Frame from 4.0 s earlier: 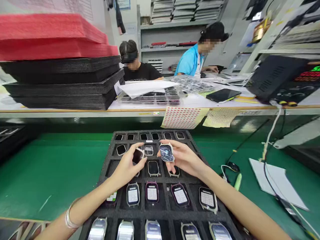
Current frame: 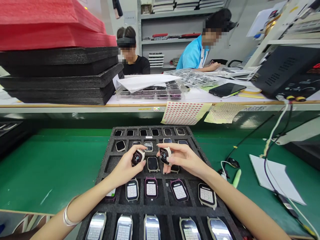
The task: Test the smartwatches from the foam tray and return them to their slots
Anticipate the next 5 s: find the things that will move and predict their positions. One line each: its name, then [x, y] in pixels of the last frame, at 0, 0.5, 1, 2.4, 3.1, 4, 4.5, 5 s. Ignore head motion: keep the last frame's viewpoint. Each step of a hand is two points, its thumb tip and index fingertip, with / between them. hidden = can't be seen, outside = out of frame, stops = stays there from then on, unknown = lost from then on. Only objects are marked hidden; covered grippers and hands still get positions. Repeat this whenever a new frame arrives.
silver smartwatch: [138, 157] [137, 158] [136, 158] [141, 156] [144, 157] [143, 160] [142, 160] [135, 157]
silver smartwatch: [165, 155] [166, 158] [165, 157] [165, 154] [165, 155] [192, 164] hidden hidden
silver smartwatch: [175, 168] [175, 168] [175, 168] [175, 168] [175, 168] [175, 168] [172, 166] [162, 160]
right hand: [167, 160]/[157, 145] [168, 162]/[158, 147] [167, 160]/[157, 147] [167, 152]/[157, 146] [164, 155]/[156, 142] [193, 172]/[186, 154] [172, 165]/[172, 163] [160, 153]/[160, 151]

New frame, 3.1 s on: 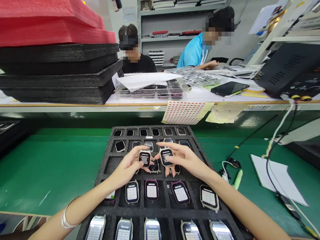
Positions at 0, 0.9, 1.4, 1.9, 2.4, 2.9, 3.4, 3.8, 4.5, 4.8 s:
silver smartwatch: [145, 159] [144, 162] [143, 161] [136, 159] [133, 160] [133, 163] stops
silver smartwatch: [166, 157] [194, 165] hidden hidden hidden hidden hidden hidden hidden hidden
silver smartwatch: [177, 169] [177, 169] [173, 168] [164, 164] [152, 153] [152, 157] [152, 162] stops
left hand: [145, 161]/[149, 148] [149, 161]/[150, 154] [149, 165]/[148, 153] [145, 162]/[143, 149] [142, 162]/[140, 149] [141, 166]/[142, 154] [139, 166]/[142, 154] stops
right hand: [165, 157]/[157, 143] [195, 174]/[187, 155] [172, 166]/[173, 164] [161, 155]/[161, 153] [158, 152]/[149, 137] [159, 156]/[147, 144] [156, 162]/[146, 151] [156, 162]/[146, 150] [155, 162]/[146, 150] [156, 164]/[146, 153]

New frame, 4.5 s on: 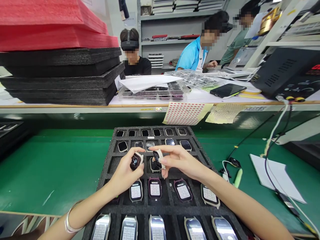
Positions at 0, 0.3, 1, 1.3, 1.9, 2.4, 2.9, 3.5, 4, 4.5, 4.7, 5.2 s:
silver smartwatch: [136, 161] [136, 162] [141, 158] [142, 159] [137, 153] [136, 159] [123, 159] [117, 164] stops
silver smartwatch: [158, 159] [159, 160] [159, 153] [160, 152] [163, 160] [174, 163] [174, 166] [174, 171] stops
silver smartwatch: [154, 166] [154, 166] [154, 166] [154, 166] [154, 166] [154, 166] [153, 165] [150, 159] [160, 159] [159, 154] [157, 155] [156, 156]
silver smartwatch: hidden hidden hidden hidden [134, 169] [134, 169] [134, 169] [137, 164] [140, 157] [138, 160] [138, 159] [138, 163]
left hand: [142, 163]/[145, 152] [142, 164]/[145, 151] [141, 160]/[145, 145] [141, 160]/[147, 146] [140, 157]/[140, 140] [141, 156]/[143, 145] [132, 165]/[129, 142] [146, 164]/[142, 162] [145, 149]/[149, 151] [146, 162]/[147, 149] [145, 161]/[146, 146] [145, 166]/[148, 151]
right hand: [159, 160]/[149, 149] [160, 162]/[150, 151] [161, 154]/[152, 137] [160, 152]/[152, 139] [164, 170]/[156, 149] [168, 171]/[160, 159] [151, 168]/[153, 165] [153, 157]/[146, 140] [161, 157]/[152, 144] [162, 151]/[152, 141] [160, 155]/[150, 143] [158, 157]/[149, 145]

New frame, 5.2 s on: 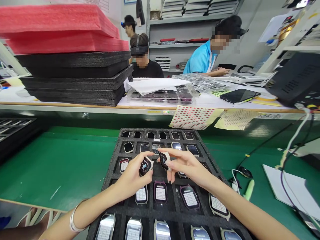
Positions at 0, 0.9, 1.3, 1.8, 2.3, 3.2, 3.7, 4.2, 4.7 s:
silver smartwatch: [165, 161] [166, 164] [166, 165] [166, 166] [167, 161] [165, 163] [162, 169] stops
silver smartwatch: [146, 166] [144, 165] [143, 166] [143, 166] [148, 162] [146, 160] [141, 160] [140, 160] [142, 158]
silver smartwatch: [193, 150] [193, 150] [193, 150] [193, 150] [193, 150] [193, 150] [193, 150] [193, 150] [194, 142]
left hand: [151, 170]/[154, 154] [150, 168]/[153, 155] [150, 168]/[153, 156] [149, 167]/[151, 156] [150, 165]/[152, 151] [147, 161]/[149, 149] [146, 159]/[146, 149] [146, 159]/[146, 151] [150, 166]/[147, 146]
right hand: [166, 161]/[157, 148] [166, 164]/[157, 150] [165, 166]/[156, 152] [167, 166]/[156, 154] [169, 160]/[161, 150] [165, 176]/[158, 149] [167, 169]/[160, 152] [188, 148]/[189, 147] [186, 135]/[185, 134]

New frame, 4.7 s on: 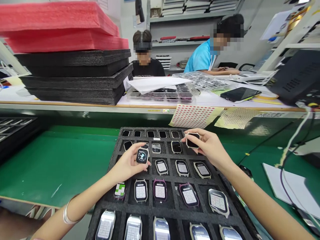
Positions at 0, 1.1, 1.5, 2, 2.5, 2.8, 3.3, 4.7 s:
silver smartwatch: [142, 156] [151, 154] [151, 153] [151, 154] [150, 153] [149, 152] [153, 150] [155, 152]
silver smartwatch: [193, 141] [175, 146] [173, 147] [172, 148] [172, 147] [172, 146] [171, 147] [194, 145]
left hand: [149, 164]/[147, 144] [157, 156]/[159, 148] [157, 157]/[159, 147] [156, 157]/[159, 146] [155, 155]/[158, 145] [155, 155]/[158, 145] [157, 155]/[156, 142] [159, 153]/[159, 146]
right hand: [186, 134]/[184, 133] [177, 150]/[165, 140] [175, 150]/[164, 139] [174, 149]/[164, 140] [173, 149]/[164, 140] [173, 148]/[164, 139] [172, 147]/[164, 139] [193, 150]/[188, 140]

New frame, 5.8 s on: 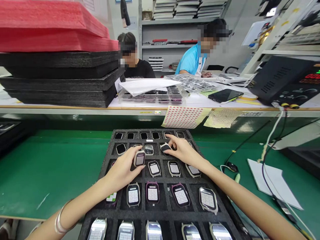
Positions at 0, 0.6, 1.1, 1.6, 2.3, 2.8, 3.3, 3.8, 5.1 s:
silver smartwatch: [139, 159] [133, 167] stops
silver smartwatch: [166, 147] [156, 132] [153, 138] [152, 140] [153, 143] [155, 144] stops
silver smartwatch: [121, 149] [122, 148] [127, 138] [128, 141] [130, 145] [131, 146] [131, 146] [131, 146] [138, 146]
left hand: [143, 166]/[144, 149] [124, 148]/[121, 150] [129, 139]/[131, 135] [136, 144]/[137, 136] [135, 148]/[137, 139] [136, 148]/[138, 140] [137, 150]/[139, 139] [137, 149]/[138, 139] [137, 149]/[142, 139]
right hand: [163, 148]/[163, 140] [160, 132]/[154, 123] [156, 139]/[150, 132] [155, 140]/[150, 132] [155, 144]/[149, 136] [157, 145]/[149, 136] [158, 145]/[150, 137] [158, 146]/[150, 138] [157, 148]/[150, 134]

